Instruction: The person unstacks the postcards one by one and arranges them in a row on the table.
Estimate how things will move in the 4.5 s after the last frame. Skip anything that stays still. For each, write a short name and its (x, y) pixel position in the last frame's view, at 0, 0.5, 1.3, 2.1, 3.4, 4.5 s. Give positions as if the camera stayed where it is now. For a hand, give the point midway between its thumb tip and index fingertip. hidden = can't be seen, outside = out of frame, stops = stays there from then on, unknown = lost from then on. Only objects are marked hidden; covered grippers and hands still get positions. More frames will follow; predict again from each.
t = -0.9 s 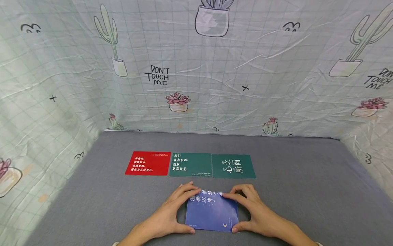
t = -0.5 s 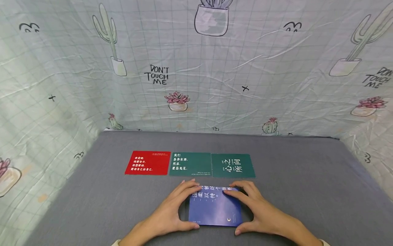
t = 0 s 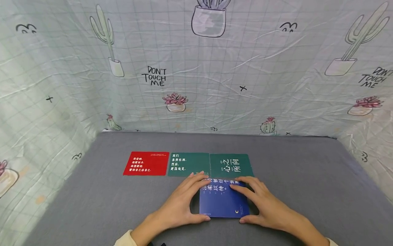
blue postcard with white text: (223, 198) (233, 191) (253, 175) (270, 167) stops
left hand: (210, 200) (216, 196) (236, 178) (254, 170) (258, 165) (257, 168)
right hand: (234, 204) (243, 196) (265, 180) (282, 172) (282, 170) (282, 167)

